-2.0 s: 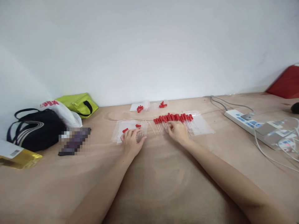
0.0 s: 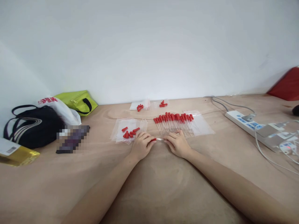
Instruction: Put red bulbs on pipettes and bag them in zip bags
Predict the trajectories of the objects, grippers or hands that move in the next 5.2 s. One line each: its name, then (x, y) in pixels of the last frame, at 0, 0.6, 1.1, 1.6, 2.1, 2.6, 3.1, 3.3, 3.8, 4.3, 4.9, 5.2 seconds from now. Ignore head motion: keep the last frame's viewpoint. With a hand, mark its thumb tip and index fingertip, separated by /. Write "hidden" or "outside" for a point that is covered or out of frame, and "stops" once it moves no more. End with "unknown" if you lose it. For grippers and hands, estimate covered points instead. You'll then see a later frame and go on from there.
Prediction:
red rubber bulb: (154, 140) (155, 144) (155, 145) (154, 142) (163, 123) hidden hidden hidden hidden hidden hidden hidden
clear glass pipette: (162, 140) (161, 142) (161, 144) (160, 142) (166, 127) hidden hidden hidden hidden hidden hidden hidden
red rubber bulb: (137, 129) (137, 129) (137, 129) (137, 129) (137, 129) (137, 129) (137, 130) (136, 130) (141, 129) (155, 138) (157, 143) (156, 142)
clear glass pipette: hidden hidden hidden hidden hidden hidden hidden hidden (153, 129) (162, 137) (162, 141) (162, 142)
left hand: (156, 141)/(156, 140) (157, 144)/(157, 145) (158, 145)/(157, 146) (157, 142)/(156, 143) (155, 143)/(155, 134) (157, 146)/(157, 136) (136, 130)/(137, 130) (136, 130)/(136, 131) (140, 131)/(141, 127) (152, 139)/(157, 137) (157, 142)/(158, 143) (157, 142)/(158, 143)
right hand: (166, 140)/(163, 140) (166, 141)/(162, 142) (166, 143)/(163, 144) (162, 142)/(162, 144) (165, 124)/(165, 124) (158, 123)/(160, 123) (146, 126)/(150, 128) (146, 126)/(149, 128) (155, 129)/(155, 129) (166, 138)/(162, 138) (169, 139)/(161, 140) (167, 141)/(162, 141)

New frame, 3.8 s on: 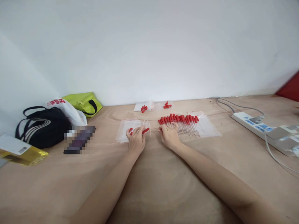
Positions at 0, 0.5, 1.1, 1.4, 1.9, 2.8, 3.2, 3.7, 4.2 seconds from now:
red rubber bulb: (146, 130) (161, 139) (163, 144) (162, 143) (162, 143) hidden hidden hidden hidden
clear glass pipette: (158, 129) (167, 138) (168, 142) (168, 143) (167, 144) (170, 124) hidden hidden hidden
left hand: (145, 132)/(146, 128) (157, 140)/(162, 138) (162, 143)/(164, 145) (162, 143)/(163, 144) (162, 143)/(163, 144) (135, 131)/(136, 128) (145, 133)/(145, 129) (145, 135)/(144, 133) (147, 134)/(148, 132)
right hand: (160, 129)/(160, 130) (172, 140)/(167, 139) (175, 140)/(166, 141) (173, 142)/(167, 143) (167, 142)/(164, 144) (169, 123)/(170, 124) (153, 128)/(155, 126) (157, 129)/(157, 128) (167, 135)/(162, 130)

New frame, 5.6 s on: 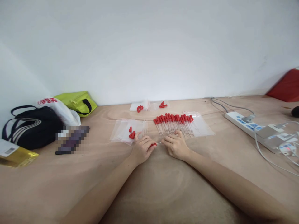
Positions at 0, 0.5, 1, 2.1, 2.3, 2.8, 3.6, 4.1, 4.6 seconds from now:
red rubber bulb: (154, 145) (152, 141) (154, 120) stops
clear glass pipette: (160, 143) (158, 141) (156, 126) hidden hidden (154, 130) stops
red rubber bulb: hidden hidden hidden (131, 130) (135, 131) (153, 140) (154, 145) (154, 145) (151, 141)
clear glass pipette: hidden hidden hidden hidden (149, 122) (160, 138) (161, 142) (160, 144) (157, 143)
left hand: (156, 144)/(155, 146) (153, 141)/(155, 141) (132, 133)/(132, 131) (131, 132)/(130, 134) (133, 132)/(133, 128) (151, 140)/(154, 140) (154, 143)/(155, 145) (155, 145)/(155, 147) (152, 142)/(152, 143)
right hand: (167, 143)/(162, 144) (160, 143)/(158, 143) (156, 125)/(156, 124) (148, 125)/(150, 126) (152, 126)/(152, 126) (173, 141)/(162, 138) (168, 141)/(161, 142) (165, 144)/(162, 145) (158, 144)/(157, 144)

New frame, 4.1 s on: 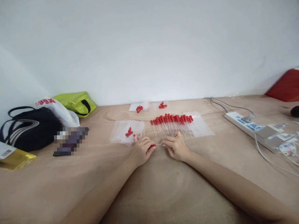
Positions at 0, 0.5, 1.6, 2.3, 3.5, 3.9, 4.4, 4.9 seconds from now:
red rubber bulb: hidden hidden (137, 135) (136, 134) (153, 146) (153, 145) (153, 146) (161, 123)
clear glass pipette: hidden hidden hidden (151, 131) (160, 142) (159, 144) (159, 146) (163, 128)
left hand: (155, 146)/(155, 148) (152, 142)/(152, 144) (138, 137)/(136, 138) (138, 135)/(138, 135) (153, 145)/(155, 147) (153, 145)/(153, 148) (154, 146)/(154, 148) (131, 133)/(130, 129)
right hand: (165, 145)/(162, 146) (158, 144)/(156, 145) (146, 127)/(149, 130) (152, 131)/(153, 133) (167, 142)/(161, 142) (165, 144)/(162, 145) (161, 145)/(160, 147) (161, 126)/(161, 124)

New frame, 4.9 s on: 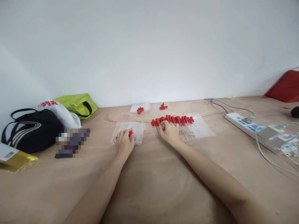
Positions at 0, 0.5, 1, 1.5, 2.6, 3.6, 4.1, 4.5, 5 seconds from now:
red rubber bulb: hidden (138, 134) (139, 133) (145, 135) (155, 146) (159, 127) (166, 120) hidden hidden
clear glass pipette: hidden hidden hidden (160, 135) (161, 143) (165, 132) (169, 125) hidden hidden
red rubber bulb: hidden hidden hidden hidden (137, 134) (140, 134) (140, 134) (139, 136) (145, 137)
left hand: (132, 134)/(131, 130) (138, 136)/(140, 131) (141, 137)/(143, 135) (144, 137)/(145, 137) (156, 145)/(157, 148) (143, 136)/(144, 132) (138, 136)/(141, 133) (140, 136)/(140, 137) (145, 138)/(147, 136)
right hand: (162, 127)/(162, 125) (152, 127)/(153, 128) (149, 128)/(151, 130) (166, 136)/(161, 135) (169, 142)/(161, 142) (166, 133)/(165, 134) (165, 122)/(166, 122) (147, 132)/(152, 132) (159, 137)/(159, 137)

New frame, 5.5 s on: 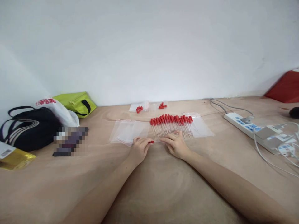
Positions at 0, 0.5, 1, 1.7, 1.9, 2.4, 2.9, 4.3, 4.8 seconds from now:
red rubber bulb: (152, 142) (154, 146) (153, 148) (159, 124) hidden hidden hidden hidden hidden
clear glass pipette: (159, 141) (160, 144) (158, 146) (163, 129) (163, 125) hidden hidden hidden hidden
clear zip bag: (137, 134) (137, 134) (137, 134) (137, 134) (137, 134) (137, 134) (138, 134) (147, 146) (146, 145)
left hand: (152, 142)/(154, 143) (154, 146)/(155, 148) (154, 148)/(155, 150) (137, 136)/(140, 132) (136, 138)/(137, 133) (142, 139)/(139, 131) (137, 143)/(140, 141) (156, 152)/(155, 142) (157, 152)/(155, 142)
right hand: (166, 142)/(160, 141) (167, 144)/(160, 143) (162, 146)/(160, 148) (163, 131)/(162, 132) (161, 124)/(161, 123) (159, 134)/(158, 131) (170, 157)/(164, 148) (166, 154)/(161, 150) (162, 163)/(158, 154)

